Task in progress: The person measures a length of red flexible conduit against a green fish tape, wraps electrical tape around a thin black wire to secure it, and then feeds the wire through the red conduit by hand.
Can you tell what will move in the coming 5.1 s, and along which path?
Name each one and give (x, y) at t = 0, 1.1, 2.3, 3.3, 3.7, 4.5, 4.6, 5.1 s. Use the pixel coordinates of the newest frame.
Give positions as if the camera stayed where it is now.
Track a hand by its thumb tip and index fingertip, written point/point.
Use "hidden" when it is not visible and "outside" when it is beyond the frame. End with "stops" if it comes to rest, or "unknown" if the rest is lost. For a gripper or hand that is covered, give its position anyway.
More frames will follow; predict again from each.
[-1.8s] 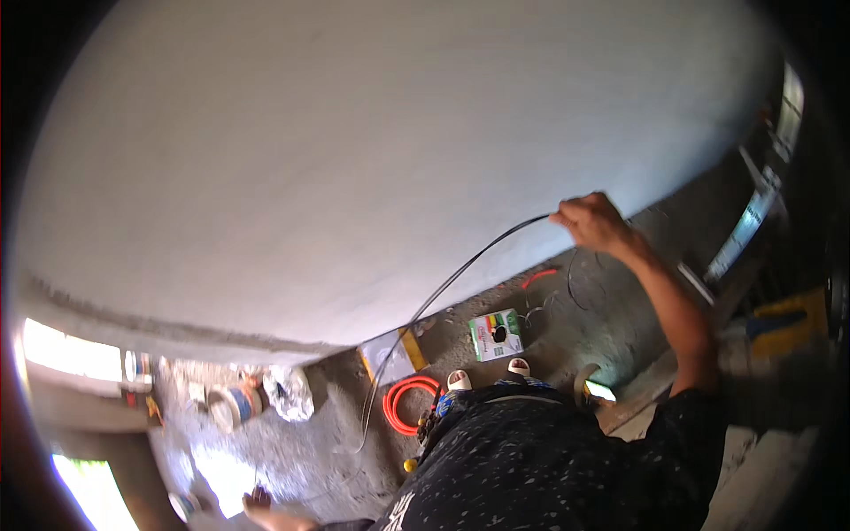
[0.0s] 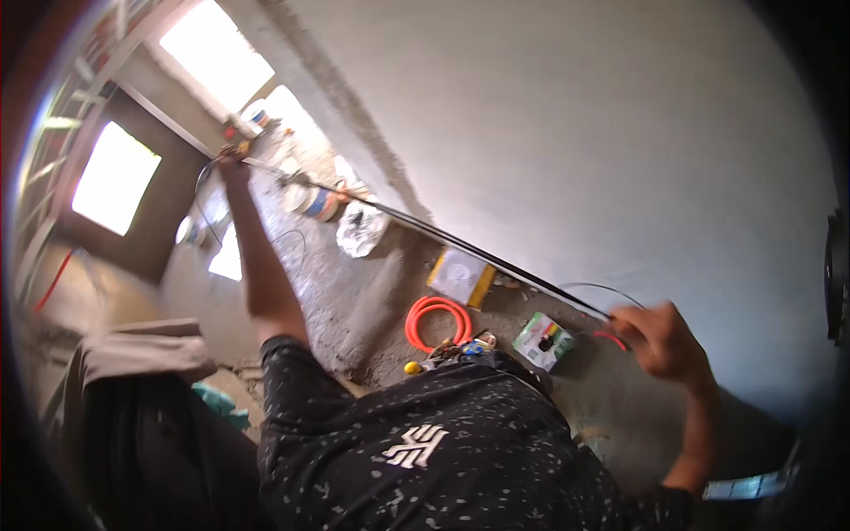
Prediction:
thin black wire bundle: (432, 232) (349, 302) (469, 221) (523, 324) (539, 313) (519, 290) (522, 284) (579, 298)
left hand: (232, 154)/(234, 154) (263, 243)/(271, 247) (319, 142)/(313, 147) (546, 319)/(540, 333) (581, 303)/(580, 316) (572, 274)/(569, 280) (578, 272)/(578, 275) (581, 293)/(581, 298)
right hand: (621, 330)/(620, 320) (738, 374)/(737, 368) (581, 284)/(578, 284) (476, 347)/(476, 345) (472, 335)/(473, 333) (446, 323)/(451, 323) (446, 321)/(449, 321) (593, 306)/(592, 304)

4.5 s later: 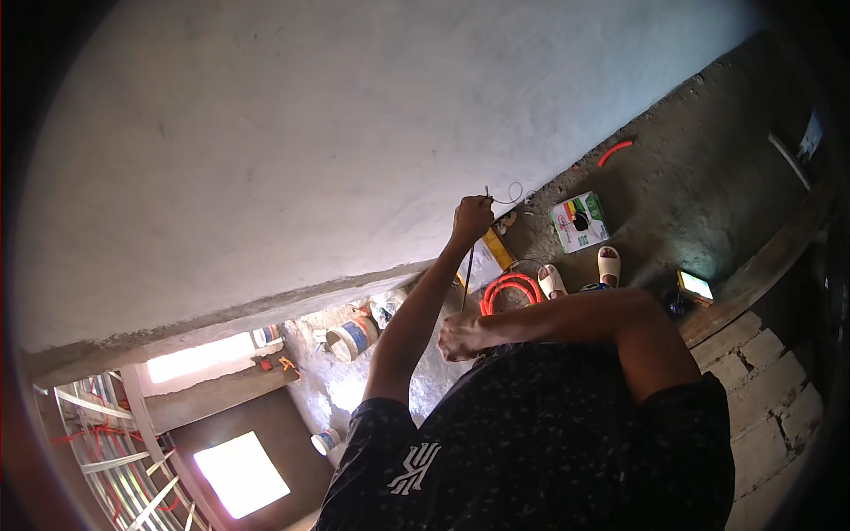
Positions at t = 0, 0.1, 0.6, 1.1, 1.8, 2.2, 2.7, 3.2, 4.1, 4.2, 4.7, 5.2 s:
thin black wire bundle: (469, 269) (460, 269) (484, 238) (446, 215) (375, 226) (377, 221) (396, 222) (418, 250) (452, 270) (440, 267) (400, 260) (414, 262)
red-handled cutting pliers: hidden hidden hidden hidden (512, 330) (506, 326) (511, 334) (443, 286) (457, 273) (473, 263) (462, 349) (424, 347)
left hand: (486, 204)/(494, 206) (482, 202)/(488, 200) (481, 233)/(490, 232) (439, 222)/(445, 222) (378, 231)/(389, 226) (378, 227)/(390, 222) (394, 233)/(407, 233) (414, 257)/(427, 255) (448, 277)/(456, 277) (437, 273)/(445, 274) (397, 265)/(410, 265) (410, 270)/(426, 271)
right hand: (456, 352)/(461, 346) (450, 355)/(454, 350) (500, 228)/(499, 225) (492, 245)/(487, 239) (534, 328)/(530, 327) (530, 334)/(528, 327) (523, 336)/(519, 333) (482, 306)/(469, 287) (485, 282)/(483, 275) (497, 268)/(497, 261) (500, 342)/(484, 343) (448, 279)/(447, 269)

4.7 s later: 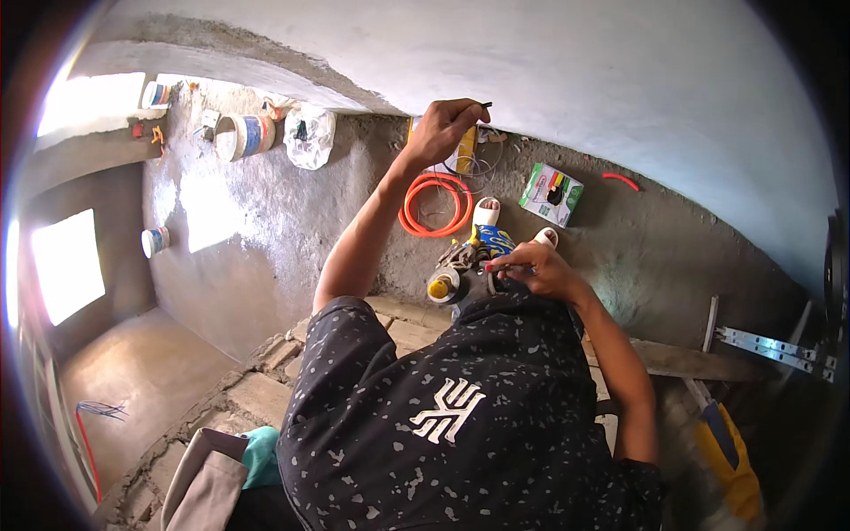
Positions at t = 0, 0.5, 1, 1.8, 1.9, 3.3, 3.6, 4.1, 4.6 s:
thin black wire bundle: (483, 106) (517, 130) (526, 154) (549, 144) (550, 143) (534, 162) (537, 166) (545, 178) (543, 174)
red-handled cutting pliers: (494, 268) (493, 242) stops
left hand: (481, 109)/(482, 120) (508, 133)/(514, 148) (520, 151)/(534, 168) (518, 167)/(531, 169) (518, 167)/(531, 169) (517, 175)/(527, 178) (508, 176)/(517, 182) (508, 193)/(515, 195) (502, 188)/(507, 190)
right hand: (508, 276)/(493, 265) (530, 179)/(527, 164) (548, 145)/(550, 150) (624, 129)/(620, 137) (624, 129)/(620, 136) (555, 160)/(560, 141) (570, 166)/(573, 159) (587, 171)/(587, 175) (594, 171)/(592, 172)

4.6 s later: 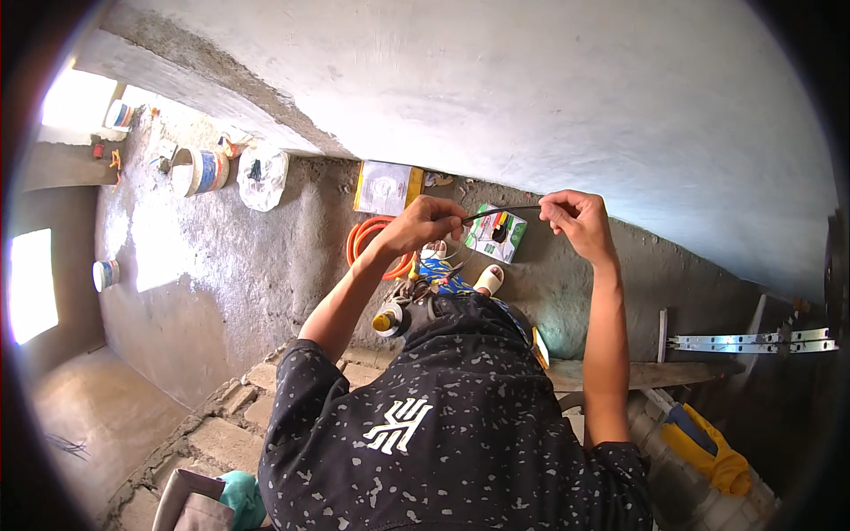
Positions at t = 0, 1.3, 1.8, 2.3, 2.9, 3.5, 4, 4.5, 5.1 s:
thin black wire bundle: (498, 210) (403, 189) (407, 185) (401, 195) (406, 215) (432, 203) (450, 207) (449, 211) (456, 204)
black electrical tape roll: (388, 319) (388, 323) (391, 319) (395, 329) (400, 256) (465, 220) (473, 214) stops
left hand: (461, 225)/(464, 227) (396, 194)/(403, 202) (402, 189)/(408, 197) (398, 192)/(400, 204) (396, 202)/(409, 212) (454, 215)/(452, 211) (446, 207)/(445, 212) (452, 216)/(454, 197) (452, 212)/(452, 212)
right hand: (544, 204)/(542, 205) (414, 332)/(390, 317) (417, 337)/(380, 316) (419, 344)/(383, 326) (436, 282)/(419, 264) (474, 232)/(477, 222) (482, 223)/(477, 223) (477, 226)/(470, 220) (483, 227)/(477, 221)

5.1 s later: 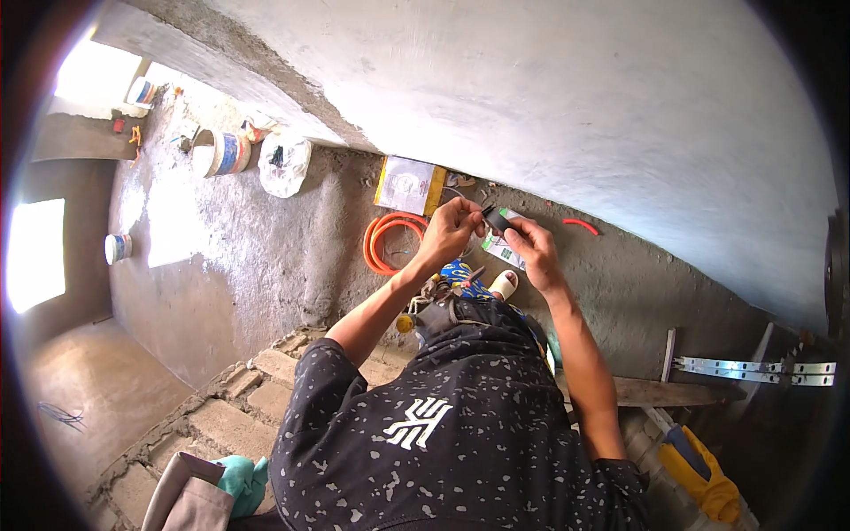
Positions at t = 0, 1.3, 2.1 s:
thin black wire bundle: (482, 208) (490, 214) (507, 179)
black electrical tape roll: (498, 220) (497, 228) (552, 227)
left hand: (477, 215)/(478, 216) (483, 207)/(484, 207) (504, 141)/(521, 157)
right hand: (507, 233)/(502, 226) (486, 249)/(488, 233) (540, 235)/(541, 210)

